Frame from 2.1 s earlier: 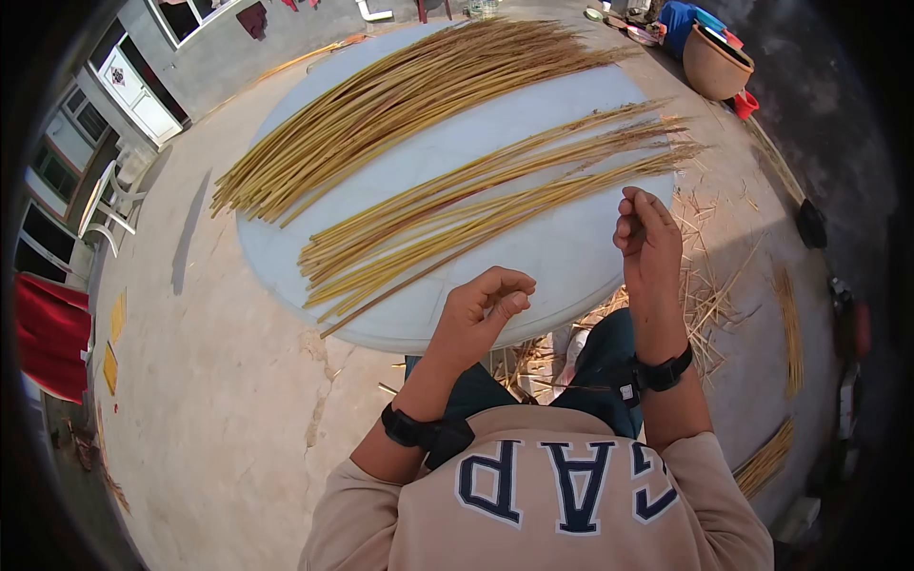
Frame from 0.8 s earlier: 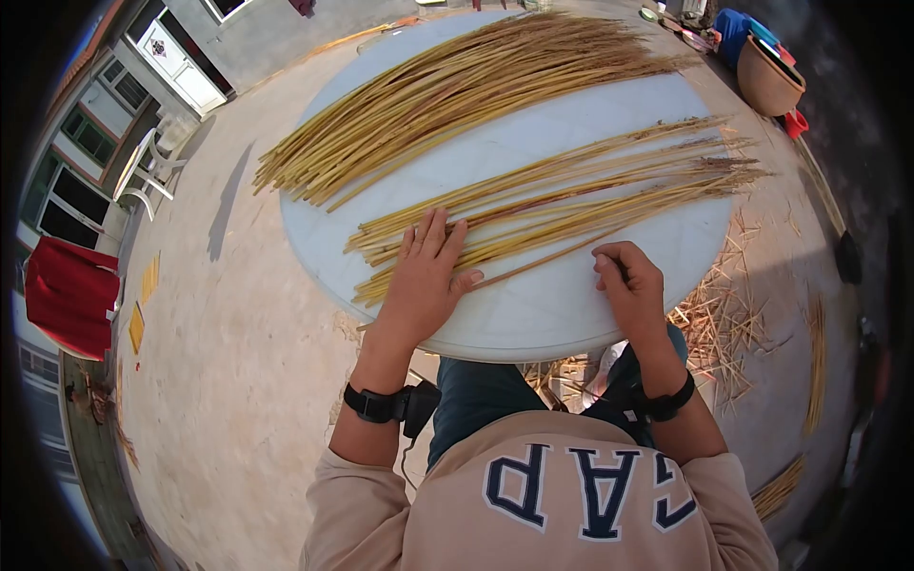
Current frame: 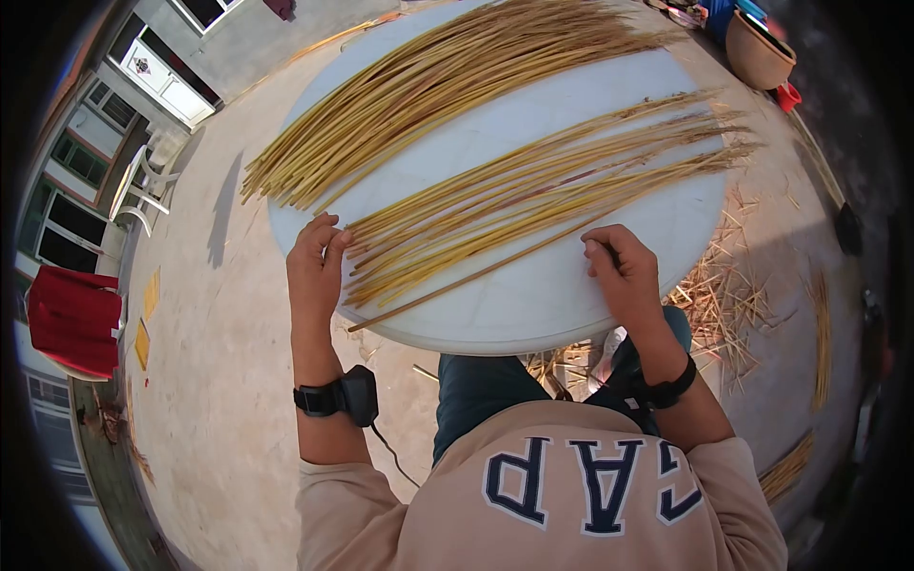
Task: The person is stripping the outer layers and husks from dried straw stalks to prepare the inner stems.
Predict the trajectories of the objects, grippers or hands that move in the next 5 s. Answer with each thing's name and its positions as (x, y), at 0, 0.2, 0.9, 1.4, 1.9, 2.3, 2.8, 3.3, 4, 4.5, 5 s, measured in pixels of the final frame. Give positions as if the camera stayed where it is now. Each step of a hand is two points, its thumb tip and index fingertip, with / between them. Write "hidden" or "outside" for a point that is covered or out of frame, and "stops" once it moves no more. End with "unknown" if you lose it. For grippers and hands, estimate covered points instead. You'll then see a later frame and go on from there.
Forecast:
small bunch of straw stalks: (528, 193) (528, 193) (528, 193) (528, 193) (528, 193) (528, 193) (528, 193) (528, 193) (520, 204) (516, 209) (524, 203)
smooth golden straw stalk: hidden hidden (445, 91) (692, 191) (709, 188) (626, 159) (680, 141) (659, 167) hidden hidden hidden
left hand: (349, 243)/(349, 238) (350, 253)/(348, 247) (312, 239)/(322, 245) (563, 275)/(568, 292) (589, 306)/(587, 306) (580, 334)/(585, 331) (577, 328)/(576, 300) (484, 288)/(487, 270) (328, 314)/(296, 286) (335, 337)/(304, 282) (324, 240)/(326, 228)
right hand: (589, 248)/(587, 242) (589, 248)/(588, 242) (590, 245)/(589, 239) (621, 247)/(592, 245) (643, 253)/(620, 253) (622, 263)/(601, 275) (591, 289)/(575, 289) (550, 320)/(546, 304) (599, 252)/(593, 251) (594, 256)/(590, 254) (594, 258)/(590, 255)

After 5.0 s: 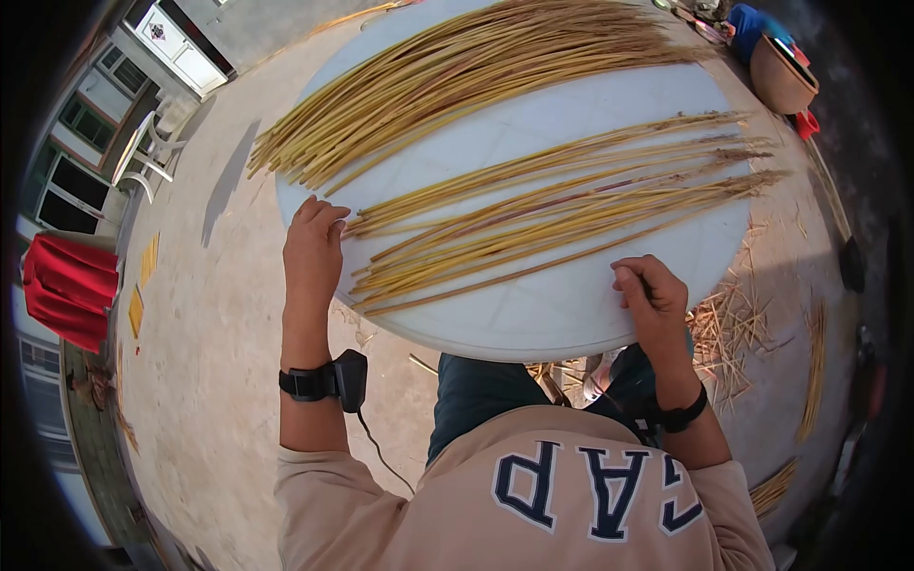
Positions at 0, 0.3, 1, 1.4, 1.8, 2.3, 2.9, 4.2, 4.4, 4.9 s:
straw stalk with seed head: hidden hidden hidden hidden (552, 152) (496, 112) (738, 240) (445, 229) (483, 224) (717, 236)
left hand: (337, 224)/(341, 212) (353, 225)/(352, 218) (356, 227)/(353, 221) (350, 230)/(350, 224) (327, 235)/(336, 239) (329, 258)/(345, 264) (570, 336)/(575, 340) (528, 294)/(534, 283) (561, 318)/(561, 309) (626, 343)/(625, 320)
right hand: (622, 274)/(618, 269) (621, 273)/(619, 270) (621, 273)/(619, 270) (621, 272)/(619, 269) (621, 275)/(621, 270) (620, 276)/(621, 270) (667, 292)/(641, 288) (611, 399)/(618, 388) (609, 382)/(613, 364) (702, 346)/(704, 279)

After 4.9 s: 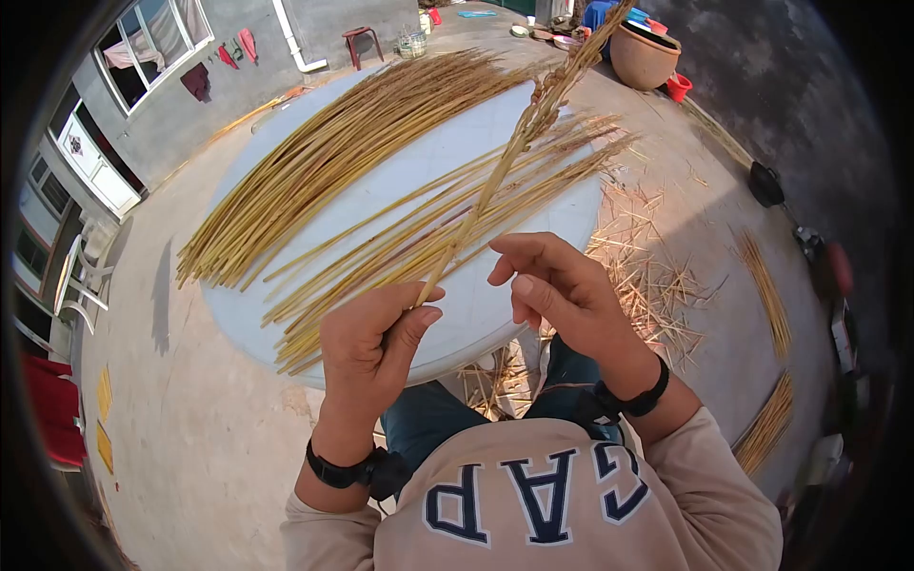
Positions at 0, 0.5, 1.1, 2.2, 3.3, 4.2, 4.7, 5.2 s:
straw stalk with seed head: (478, 208) (520, 293) (506, 306) (444, 293) (483, 314) (434, 286) (466, 298) (454, 287)
left hand: (436, 309)/(431, 294) (447, 353)/(445, 343) (449, 342)/(452, 324) (383, 343)/(377, 335) (427, 347)/(426, 340) (395, 343)/(395, 336) (418, 349)/(420, 341) (393, 348)/(392, 337)
right hand: (516, 293)/(498, 245) (483, 336)/(472, 336) (467, 339)/(471, 352) (642, 225)/(642, 208) (500, 322)/(509, 324) (561, 258)/(576, 235) (463, 337)/(456, 338) (524, 286)/(526, 282)

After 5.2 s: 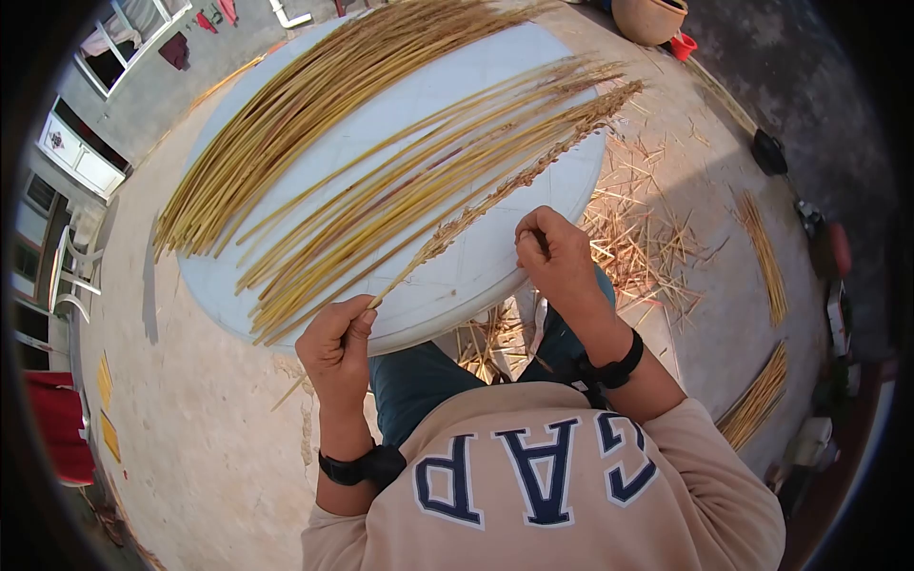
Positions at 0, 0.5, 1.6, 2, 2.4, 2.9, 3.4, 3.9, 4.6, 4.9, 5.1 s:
straw stalk with seed head: (440, 240) (456, 259) (448, 267) (448, 268) (449, 274) (451, 271) (450, 260) (454, 272) (446, 262) (447, 270) (444, 277)
left hand: (371, 312)/(369, 300) (384, 314)/(381, 300) (390, 313)/(387, 310) (395, 312)/(389, 306) (395, 315)/(391, 309) (397, 316)/(394, 311) (392, 313)/(389, 310) (398, 314)/(394, 313) (386, 313)/(385, 314) (388, 320)/(386, 318) (388, 320)/(386, 318)
right hand: (521, 238)/(523, 233) (513, 255)/(510, 249) (471, 290)/(470, 283) (479, 264)/(471, 269) (484, 273)/(476, 271) (487, 271)/(481, 263) (477, 273)/(477, 273) (489, 279)/(495, 271) (486, 273)/(478, 267) (463, 279)/(458, 281) (467, 277)/(462, 281)

